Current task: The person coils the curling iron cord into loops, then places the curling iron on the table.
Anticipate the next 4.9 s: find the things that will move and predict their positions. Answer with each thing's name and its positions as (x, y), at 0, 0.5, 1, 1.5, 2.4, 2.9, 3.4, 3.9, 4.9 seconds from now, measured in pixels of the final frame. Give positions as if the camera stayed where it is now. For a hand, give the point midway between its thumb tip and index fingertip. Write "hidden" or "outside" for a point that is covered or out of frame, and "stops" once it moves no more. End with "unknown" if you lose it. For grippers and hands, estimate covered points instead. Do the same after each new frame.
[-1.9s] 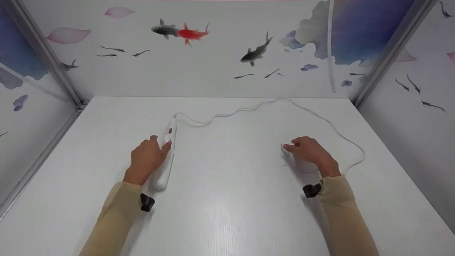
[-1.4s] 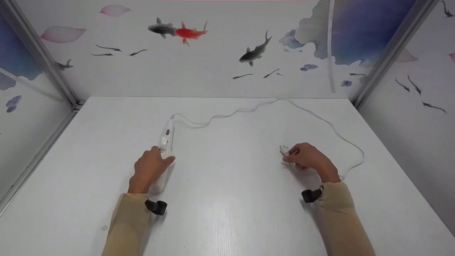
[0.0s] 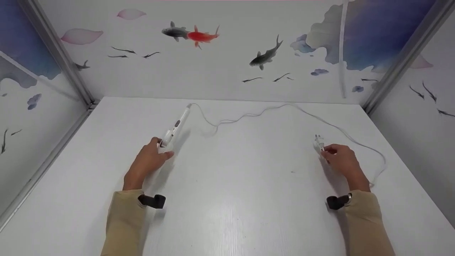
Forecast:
white curling iron with cord: (167, 139) (169, 136) (180, 134) (196, 140) (205, 142) (209, 144) (231, 165) (234, 171) (233, 172)
left hand: (171, 147) (173, 140) (188, 136) (202, 144) (211, 145) (216, 147) (233, 169) (234, 175) (233, 174)
right hand: (324, 152) (341, 152) (349, 156) (332, 147) (268, 152) (260, 170) (261, 171) (267, 160) (270, 173)

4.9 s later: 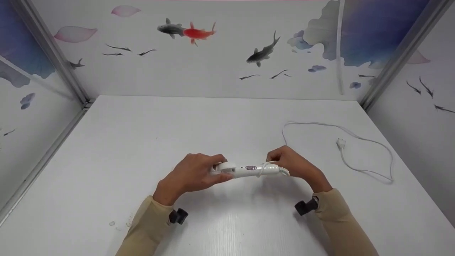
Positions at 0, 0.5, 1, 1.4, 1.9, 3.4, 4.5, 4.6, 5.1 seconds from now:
white curling iron with cord: (231, 170) (229, 169) (218, 157) (221, 158) (230, 173) (225, 160) (229, 170) (228, 168) (227, 160)
left hand: (230, 173) (229, 173) (218, 161) (221, 162) (229, 176) (223, 164) (230, 174) (227, 171) (226, 164)
right hand: (268, 171) (262, 162) (256, 172) (253, 177) (265, 169) (256, 173) (260, 164) (258, 166) (258, 176)

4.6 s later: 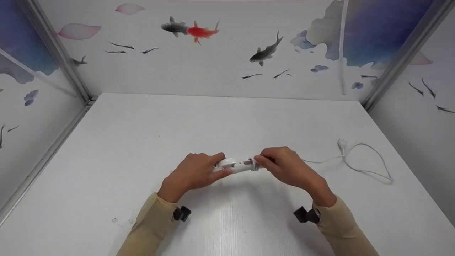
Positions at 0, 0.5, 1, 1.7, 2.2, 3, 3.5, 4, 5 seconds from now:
white curling iron with cord: (230, 166) (229, 158) (233, 160) (241, 177) (234, 167) (232, 154) (238, 162) (245, 185) (240, 177)
left hand: (229, 170) (228, 162) (232, 165) (240, 180) (235, 170) (234, 158) (238, 166) (244, 187) (239, 181)
right hand: (260, 164) (260, 175) (262, 170) (265, 168) (260, 161) (258, 166) (267, 164) (271, 172) (262, 166)

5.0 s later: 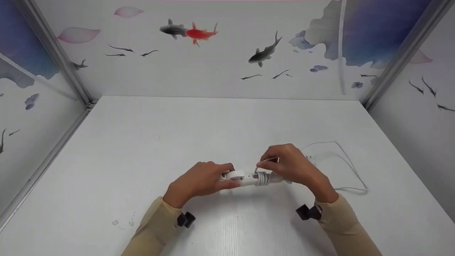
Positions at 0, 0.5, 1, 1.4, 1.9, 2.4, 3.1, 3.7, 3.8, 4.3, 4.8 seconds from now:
white curling iron with cord: (240, 178) (232, 165) (233, 158) (236, 158) (239, 165) (242, 181) (233, 160) (229, 151) (229, 150) (231, 151) (235, 156)
left hand: (238, 182) (231, 169) (233, 162) (235, 163) (237, 170) (241, 185) (234, 166) (229, 157) (229, 156) (232, 157) (235, 161)
right hand: (262, 167) (259, 171) (257, 171) (260, 158) (264, 163) (264, 165) (259, 158) (256, 160) (257, 159) (261, 162) (259, 156)

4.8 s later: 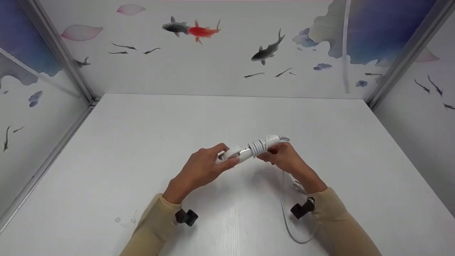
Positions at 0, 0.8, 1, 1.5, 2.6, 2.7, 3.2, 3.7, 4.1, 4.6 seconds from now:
white curling iron with cord: (237, 154) (242, 166) (241, 165) (234, 158) (234, 155) (236, 156) (239, 162) (244, 175) (240, 167) (232, 156)
left hand: (237, 160) (242, 170) (241, 169) (234, 163) (236, 161) (237, 162) (239, 168) (244, 177) (239, 171) (234, 161)
right hand: (261, 155) (259, 145) (254, 145) (257, 154) (258, 166) (256, 163) (266, 160) (256, 156) (254, 152) (256, 155)

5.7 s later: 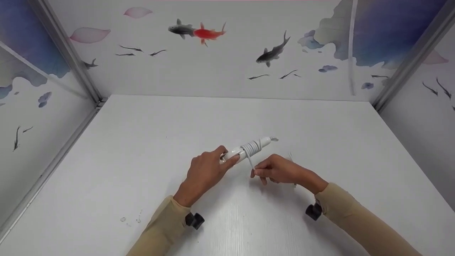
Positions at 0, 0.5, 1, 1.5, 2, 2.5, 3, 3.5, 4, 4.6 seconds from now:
white curling iron with cord: (235, 155) (242, 157) (248, 172) (246, 173) (241, 166) (237, 165) (232, 156) (230, 151) (231, 149) (234, 154)
left hand: (237, 159) (242, 161) (247, 175) (246, 176) (241, 169) (239, 168) (233, 160) (232, 154) (234, 153) (237, 159)
right hand: (257, 177) (258, 169) (263, 162) (259, 160) (255, 156) (259, 157) (258, 159) (255, 168) (253, 162) (260, 154)

